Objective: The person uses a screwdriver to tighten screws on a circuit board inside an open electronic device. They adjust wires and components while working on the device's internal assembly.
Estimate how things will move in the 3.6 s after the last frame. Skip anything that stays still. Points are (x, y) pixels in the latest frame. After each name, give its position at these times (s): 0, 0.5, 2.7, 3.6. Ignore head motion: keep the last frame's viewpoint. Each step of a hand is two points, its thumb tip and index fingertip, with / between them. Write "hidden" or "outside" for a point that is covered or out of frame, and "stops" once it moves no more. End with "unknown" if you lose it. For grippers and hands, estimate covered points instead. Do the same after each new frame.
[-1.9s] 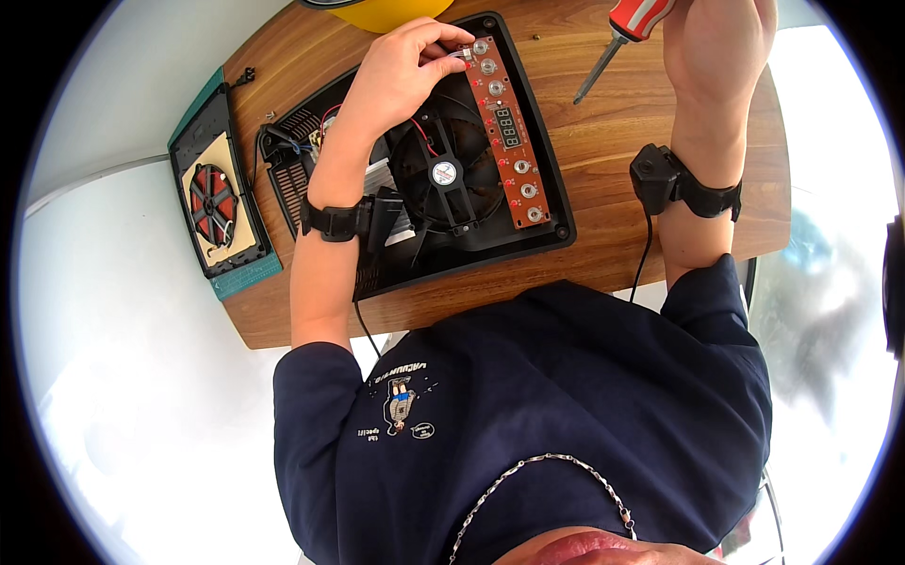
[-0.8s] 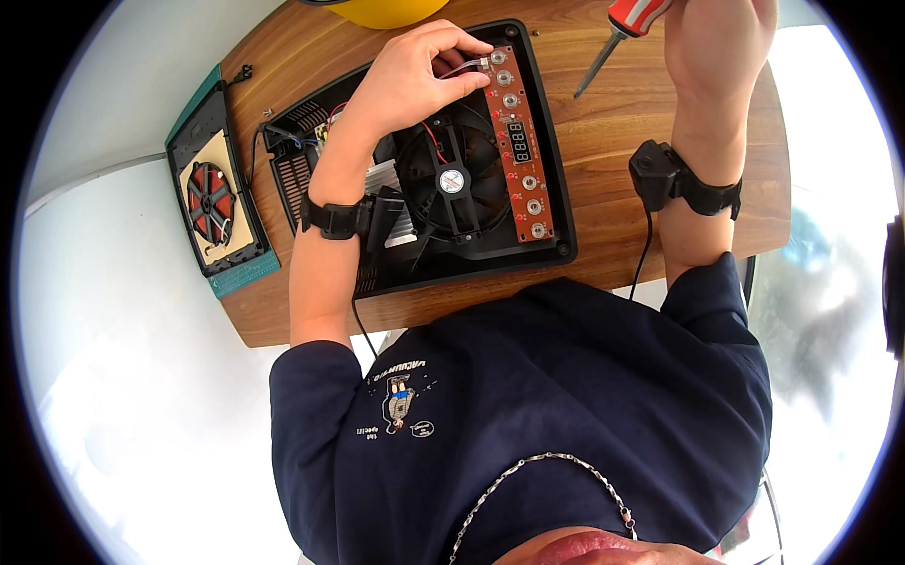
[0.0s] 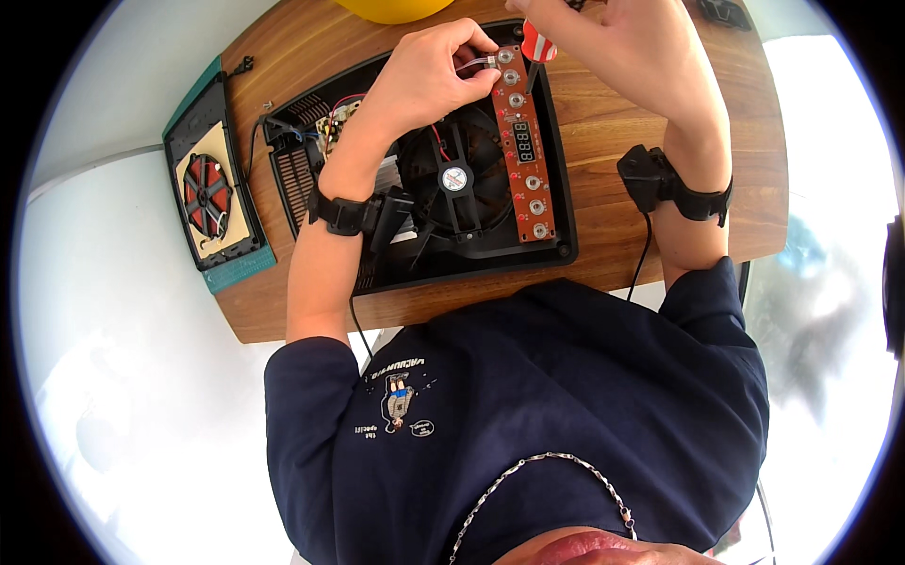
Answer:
stars-and-stripes screwdriver: (539, 40) (610, 18) (629, 138) hidden
left hand: (495, 74)/(487, 54) (494, 73)/(485, 50) (512, 229)/(516, 193) (514, 229)/(505, 207)

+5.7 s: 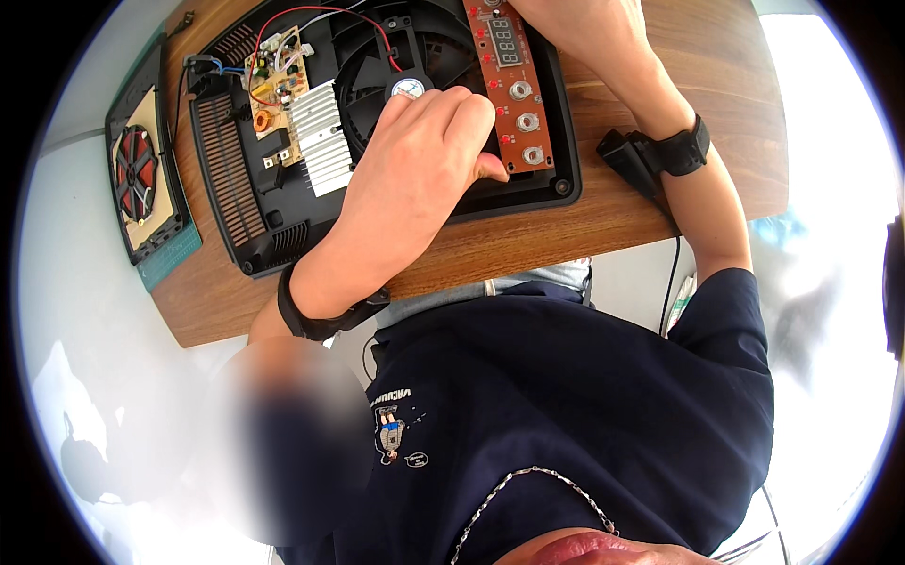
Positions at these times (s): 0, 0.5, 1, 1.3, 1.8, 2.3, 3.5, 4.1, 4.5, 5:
stars-and-stripes screwdriver: hidden hidden outside outside outside outside (602, 24) stops
left hand: (496, 166)/(480, 136) (496, 168)/(478, 135) (495, 156)/(481, 135) (501, 159)/(480, 132) (497, 161)/(477, 135) (497, 151)/(480, 137) (564, 150)/(537, 117) (548, 145)/(530, 141) (555, 156)/(531, 140) (519, 166)/(503, 135)
right hand: outside outside outside outside outside outside (199, 18)/(204, 9) (226, 43)/(226, 41) (196, 32)/(200, 25) outside

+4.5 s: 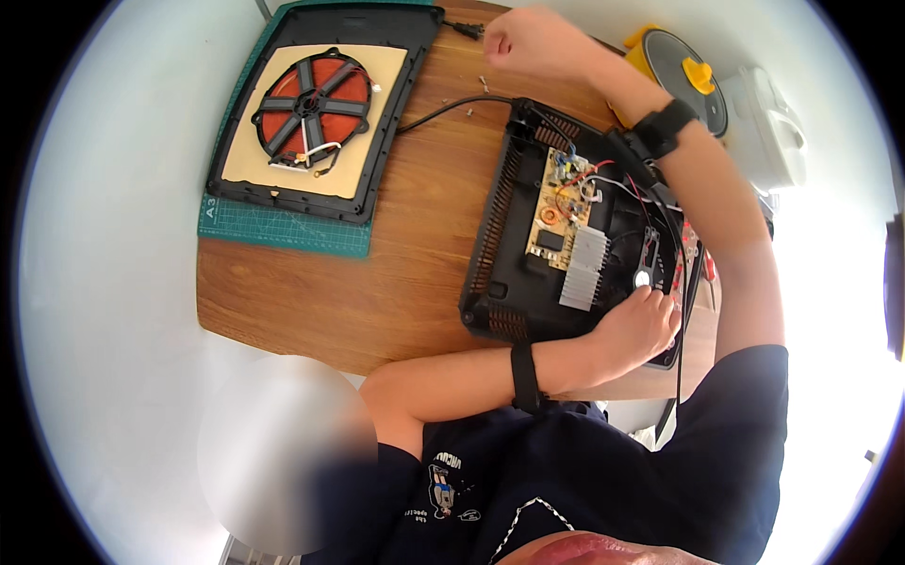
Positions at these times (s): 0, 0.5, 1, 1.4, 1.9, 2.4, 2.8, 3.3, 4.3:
left hand: (662, 332)/(655, 319) (646, 332)/(653, 315) (639, 325)/(648, 312) (641, 326)/(652, 313) (639, 329)/(653, 312) (640, 324)/(651, 312) stops
right hand: (494, 55)/(498, 52) (714, 255)/(714, 245) (664, 336)/(668, 331) (654, 336)/(663, 332) (651, 340)/(659, 334) (653, 342)/(659, 336) (657, 341)/(661, 336) stops

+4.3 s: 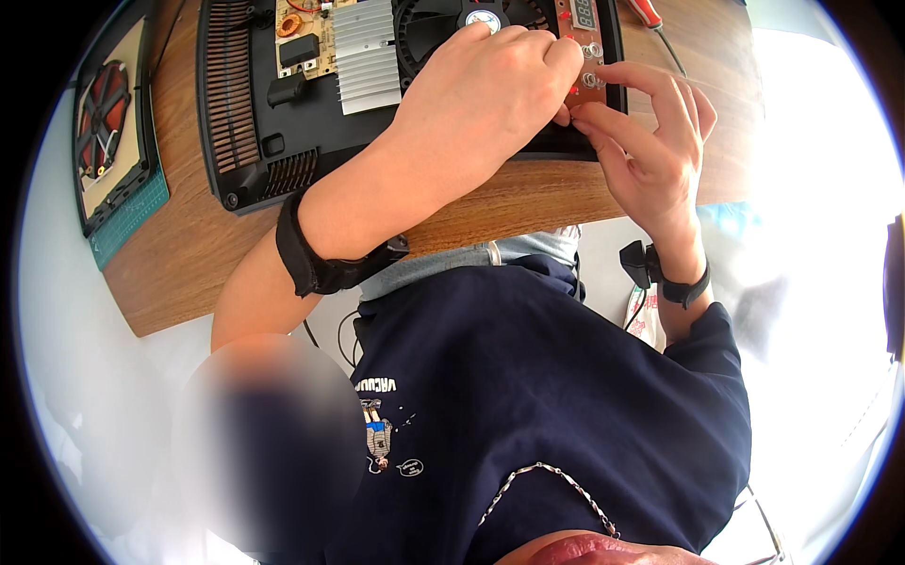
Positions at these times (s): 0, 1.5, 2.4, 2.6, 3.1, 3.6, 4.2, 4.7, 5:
stars-and-stripes screwdriver: (646, 13) (745, 47) (734, 119) (733, 118) (732, 141) (721, 172) (723, 148) (724, 159) (730, 151)
left hand: (550, 102)/(547, 72) (544, 110)/(534, 78) (540, 109)/(533, 74) (548, 97)/(530, 82) (547, 96)/(530, 83) (547, 109)/(536, 75) stops

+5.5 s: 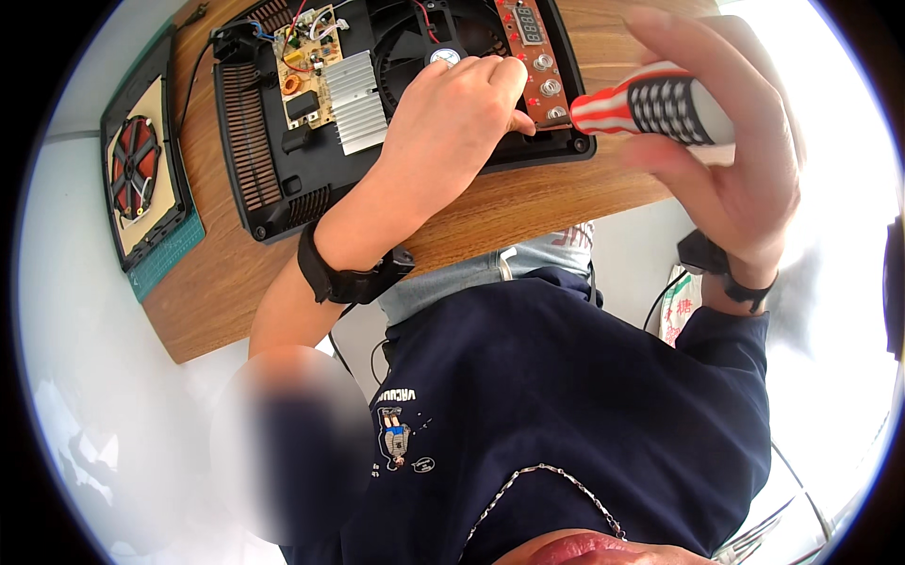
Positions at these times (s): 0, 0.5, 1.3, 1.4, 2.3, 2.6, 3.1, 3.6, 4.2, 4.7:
stars-and-stripes screwdriver: (639, 107) (642, 100) (643, 84) (637, 87) (637, 84) (640, 79) (693, 29) (583, 8) (596, 18) (601, 16)
right hand: (652, 142)/(657, 15) (615, 90)/outside (614, 119)/outside (615, 121)/outside (605, 116)/outside (610, 105)/outside unknown

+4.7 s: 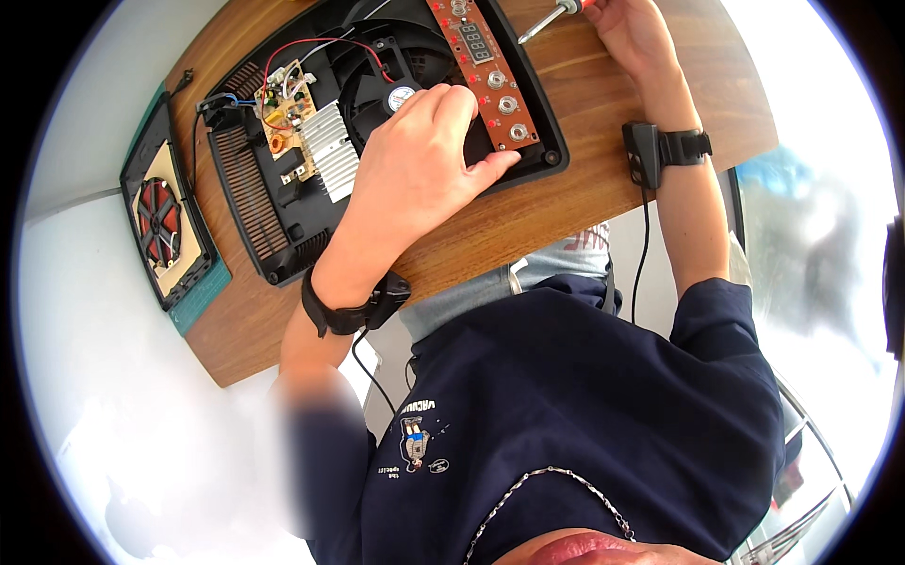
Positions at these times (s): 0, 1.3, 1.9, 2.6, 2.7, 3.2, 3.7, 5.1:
stars-and-stripes screwdriver: (568, 7) outside outside (596, 7) (599, 8) outside outside outside
left hand: (503, 156)/(466, 124) (486, 161)/(463, 118) (438, 212)/(419, 143) (422, 199)/(415, 142) (424, 206)/(412, 141) (162, 171)/(154, 148) (154, 183)/(148, 184) (171, 180)/(167, 190)

